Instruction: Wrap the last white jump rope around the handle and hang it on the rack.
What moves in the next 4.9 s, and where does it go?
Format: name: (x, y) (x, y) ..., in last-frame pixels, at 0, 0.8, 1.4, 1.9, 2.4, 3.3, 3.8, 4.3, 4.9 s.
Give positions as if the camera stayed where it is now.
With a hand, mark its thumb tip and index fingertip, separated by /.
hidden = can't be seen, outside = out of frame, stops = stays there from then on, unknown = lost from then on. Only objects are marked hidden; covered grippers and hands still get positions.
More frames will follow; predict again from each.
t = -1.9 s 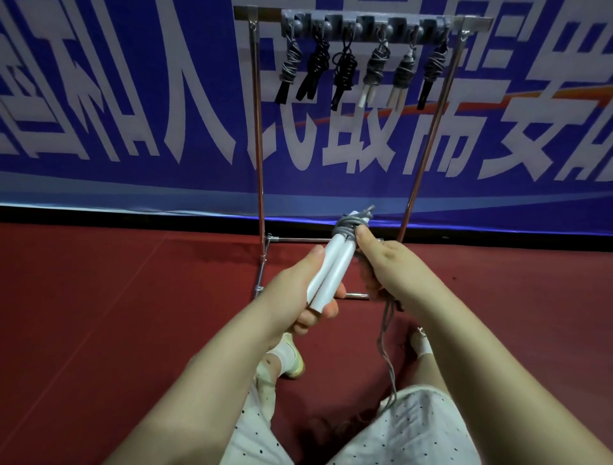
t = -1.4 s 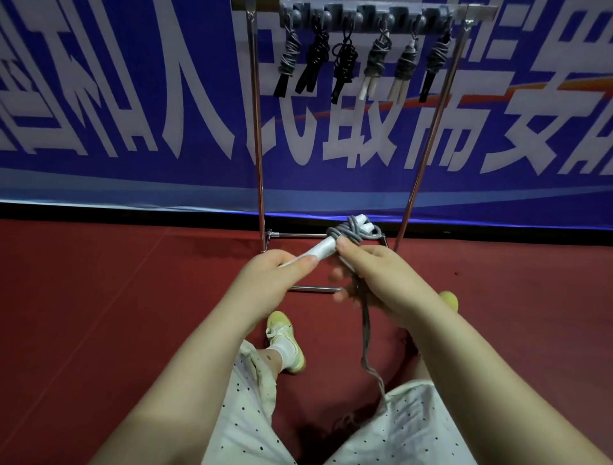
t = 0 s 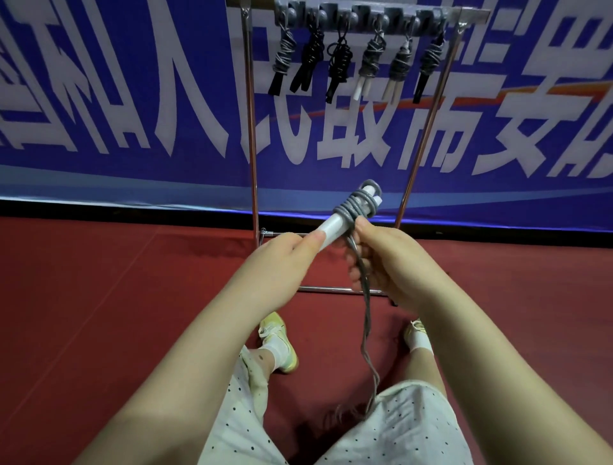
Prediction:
white-handled gray jump rope: (342, 219) (350, 238) (335, 226) (349, 237) (337, 234) (363, 236) (359, 236) (338, 237) (338, 241)
left hand: (317, 225)/(310, 258) (312, 220)/(370, 277) (311, 226)/(329, 271) (344, 240)/(333, 260) (315, 223)/(340, 283) (336, 240)/(360, 285) (329, 236)/(378, 293) (321, 233)/(347, 279) (330, 260)/(307, 240)
right hand: (348, 218)/(345, 251) (355, 230)/(330, 240) (346, 227)/(351, 265) (353, 222)/(350, 253) (348, 218)/(343, 255) (370, 223)/(358, 237) (363, 221)/(348, 246) (354, 222)/(356, 264) (339, 230)/(329, 269)

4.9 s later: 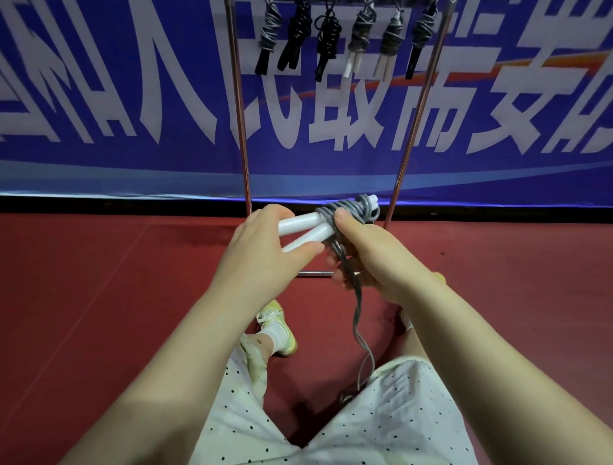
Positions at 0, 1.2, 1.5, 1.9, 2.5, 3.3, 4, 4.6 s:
white-handled gray jump rope: (329, 221) (324, 218) (333, 228) (357, 225) (325, 233) (336, 238) (326, 244) (317, 242)
left hand: (321, 240)/(298, 221) (308, 221)/(290, 261) (328, 251)/(305, 249) (310, 219)/(372, 293) (298, 224)/(328, 281) (319, 235)/(308, 259) (306, 234)/(328, 292) (305, 241)/(321, 280)
right hand: (330, 209)/(320, 249) (329, 220)/(318, 260) (326, 221)/(333, 254) (366, 222)/(334, 231) (334, 223)/(337, 274) (334, 224)/(355, 263) (330, 231)/(342, 277) (358, 232)/(324, 282)

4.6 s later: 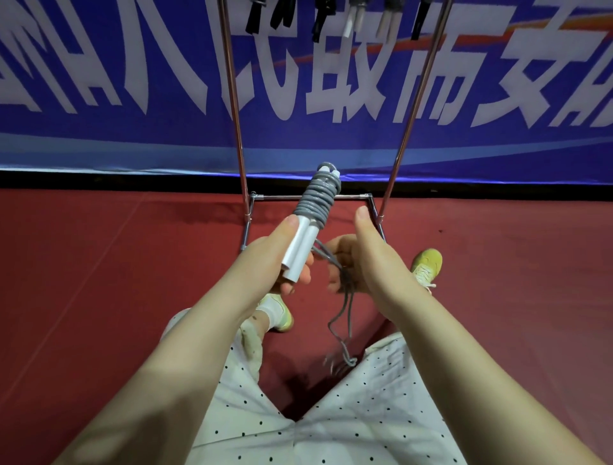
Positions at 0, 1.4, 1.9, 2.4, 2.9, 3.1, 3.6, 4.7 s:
white-handled gray jump rope: (310, 216) (331, 238) (324, 252) (324, 251) (319, 249) (324, 253) (339, 250) (333, 260)
left hand: (298, 214)/(314, 256) (323, 243)/(334, 267) (315, 252)/(331, 280) (329, 259)/(322, 288) (321, 265)/(294, 275) (321, 263)/(291, 266) (328, 255)/(316, 279) (303, 240)/(335, 297)
right hand: (354, 205)/(318, 258) (336, 239)/(323, 251) (323, 249)/(336, 277) (326, 246)/(346, 291) (325, 248)/(326, 293) (329, 234)/(313, 290) (345, 234)/(332, 268) (347, 251)/(346, 268)

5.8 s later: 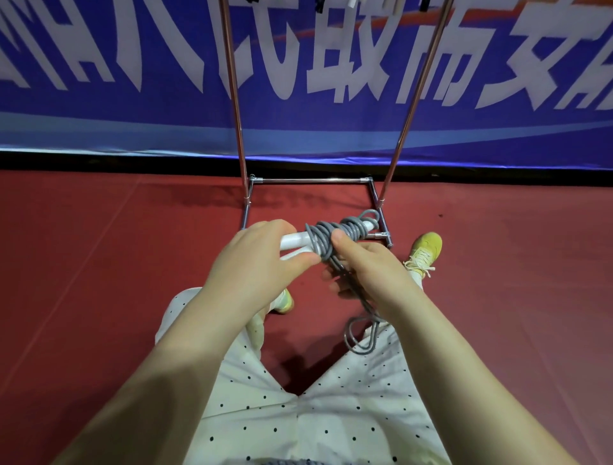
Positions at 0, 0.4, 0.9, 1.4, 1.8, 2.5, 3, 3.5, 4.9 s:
white-handled gray jump rope: (326, 238) (338, 237) (325, 239) (326, 243) (331, 242) (350, 258) (328, 237) (337, 247) (302, 231)
left hand: (316, 250)/(300, 242) (317, 226)/(321, 253) (297, 234)/(321, 288) (300, 237)/(312, 282) (318, 250)/(302, 250) (327, 241)/(361, 317) (321, 235)/(318, 283) (342, 265)/(317, 246) (322, 238)/(305, 223)
right hand: (322, 226)/(323, 263) (347, 231)/(350, 253) (337, 238)/(346, 268) (336, 244)/(347, 277) (343, 227)/(336, 263) (367, 248)/(340, 246) (340, 229)/(351, 267) (347, 229)/(372, 251) (369, 208)/(351, 235)

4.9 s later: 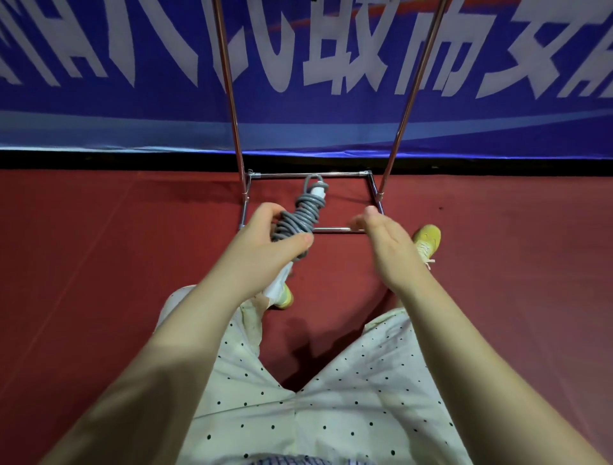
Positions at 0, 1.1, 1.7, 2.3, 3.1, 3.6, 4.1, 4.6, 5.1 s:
white-handled gray jump rope: (296, 228) (296, 257) (299, 238) (308, 244) (294, 237) (294, 231) (295, 226) (285, 209) (301, 215)
left hand: (316, 235)/(299, 219) (298, 215)/(322, 273) (316, 234)/(296, 246) (314, 245)/(306, 262) (296, 207)/(302, 262) (314, 218)/(311, 226) (314, 225)/(315, 193) (300, 212)/(295, 180) (315, 201)/(304, 191)
right hand: (364, 202)/(348, 231) (311, 222)/(330, 253) (313, 214)/(318, 260) (313, 210)/(323, 243) (302, 219)/(332, 262) (303, 192)/(334, 239) (311, 191)/(302, 238) (322, 215)/(330, 233) (324, 220)/(331, 242)

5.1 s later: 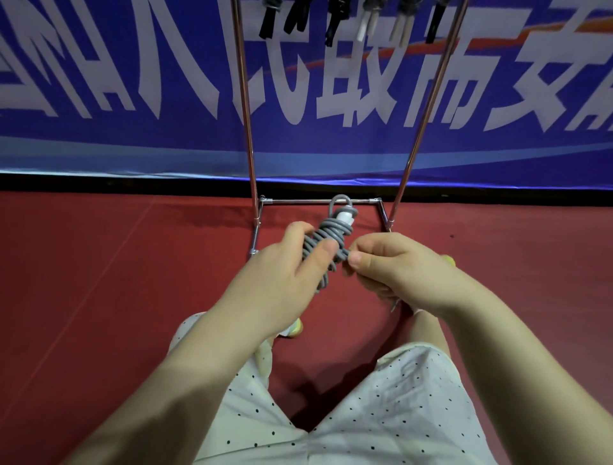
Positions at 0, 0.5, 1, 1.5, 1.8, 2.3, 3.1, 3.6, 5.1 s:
white-handled gray jump rope: (320, 247) (311, 274) (314, 255) (316, 260) (316, 258) (307, 255) (308, 235) (320, 204) (346, 193)
left hand: (335, 235)/(323, 224) (329, 277)/(335, 275) (342, 264)/(329, 248) (329, 269)/(325, 227) (353, 278)/(342, 241) (329, 268)/(325, 217) (324, 244)/(330, 218) (334, 180)/(337, 172) (371, 212)/(406, 125)
right hand: (342, 253)/(349, 274) (339, 253)/(353, 282) (332, 236)/(351, 273) (337, 225)/(349, 261) (335, 224)/(347, 266) (331, 233)/(341, 276) (366, 218)/(347, 207) (369, 173)/(377, 162) (386, 158)/(373, 167)

